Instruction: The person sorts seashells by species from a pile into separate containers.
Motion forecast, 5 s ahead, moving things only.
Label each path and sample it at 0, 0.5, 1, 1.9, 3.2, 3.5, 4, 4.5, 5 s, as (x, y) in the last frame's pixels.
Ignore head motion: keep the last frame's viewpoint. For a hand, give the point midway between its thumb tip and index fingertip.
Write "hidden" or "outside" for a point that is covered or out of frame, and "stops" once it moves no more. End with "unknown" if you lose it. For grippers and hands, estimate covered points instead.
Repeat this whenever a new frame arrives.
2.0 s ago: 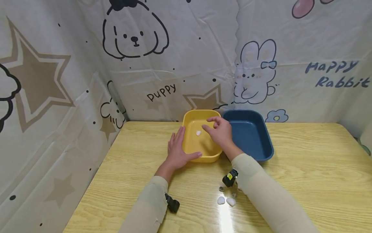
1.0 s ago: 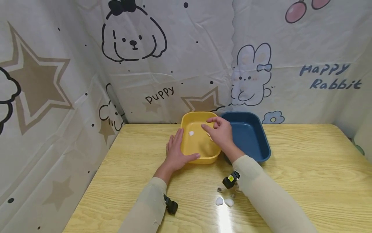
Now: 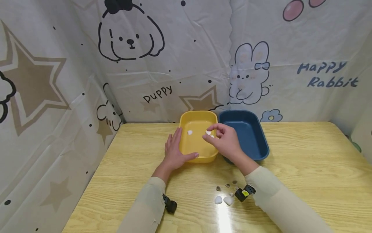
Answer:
white seashell: (218, 200) (218, 200) (218, 200) (218, 200) (218, 200) (219, 200) (218, 198) (216, 197) (214, 189)
right hand: (205, 134) (206, 146) (209, 162) (214, 180) (218, 198) (219, 199) (218, 198) (216, 196) (214, 188)

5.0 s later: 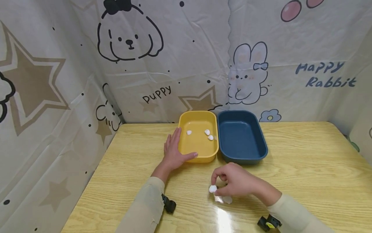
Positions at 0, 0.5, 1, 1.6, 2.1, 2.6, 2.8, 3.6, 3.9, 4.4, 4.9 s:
white seashell: (213, 189) (207, 175) (199, 156) (196, 138) (197, 127) (197, 125) (196, 124) (197, 126) (201, 141) stops
right hand: (213, 188) (208, 174) (201, 158) (197, 139) (198, 128) (198, 126) (197, 125) (197, 127) (198, 127) (199, 124) (201, 124)

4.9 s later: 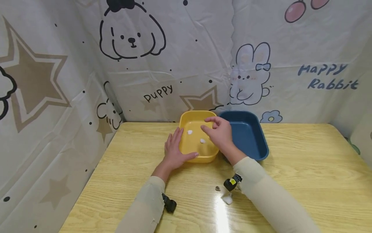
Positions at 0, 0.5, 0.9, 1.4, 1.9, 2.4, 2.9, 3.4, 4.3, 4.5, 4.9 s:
white seashell: (227, 199) (227, 199) (227, 199) (227, 199) (227, 199) (227, 199) (227, 199) (229, 199) (228, 198) (227, 194) (225, 183)
right hand: (203, 123) (207, 128) (209, 134) (215, 150) (223, 163) (225, 177) (226, 192) (226, 199) (226, 197) (226, 194) (224, 183)

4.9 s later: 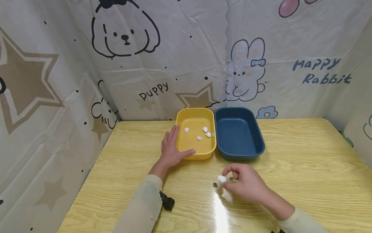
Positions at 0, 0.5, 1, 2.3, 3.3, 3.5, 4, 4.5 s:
white seashell: (222, 179) (216, 165) (212, 153) (199, 125) (192, 121) (191, 121) (181, 133) (181, 133)
right hand: (221, 179) (216, 165) (212, 154) (199, 126) (195, 123) stops

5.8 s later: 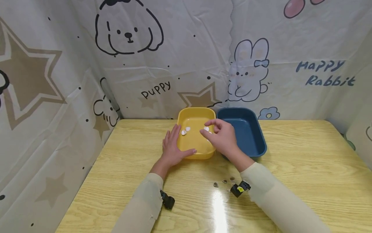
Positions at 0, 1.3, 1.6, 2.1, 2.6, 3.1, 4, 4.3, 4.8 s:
small brown seashell: (216, 184) (216, 184) (216, 184) (216, 184) (216, 184) (215, 184) (214, 179) (214, 174) (214, 159)
right hand: (202, 128) (213, 158) (214, 164) (215, 174) (215, 180) (214, 183) (213, 178) (213, 173) (213, 159)

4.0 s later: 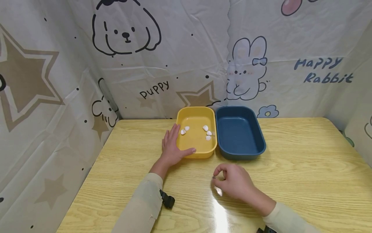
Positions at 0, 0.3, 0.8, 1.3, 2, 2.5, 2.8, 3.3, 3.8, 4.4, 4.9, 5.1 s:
small brown seashell: (213, 178) (213, 173) (213, 158) (212, 139) (218, 124) (224, 121) (226, 123) (228, 138) stops
right hand: (212, 177) (212, 172) (212, 158) (210, 140) (217, 125) (223, 122) (225, 123) (225, 124) (226, 121) (226, 125) (229, 138) (232, 145)

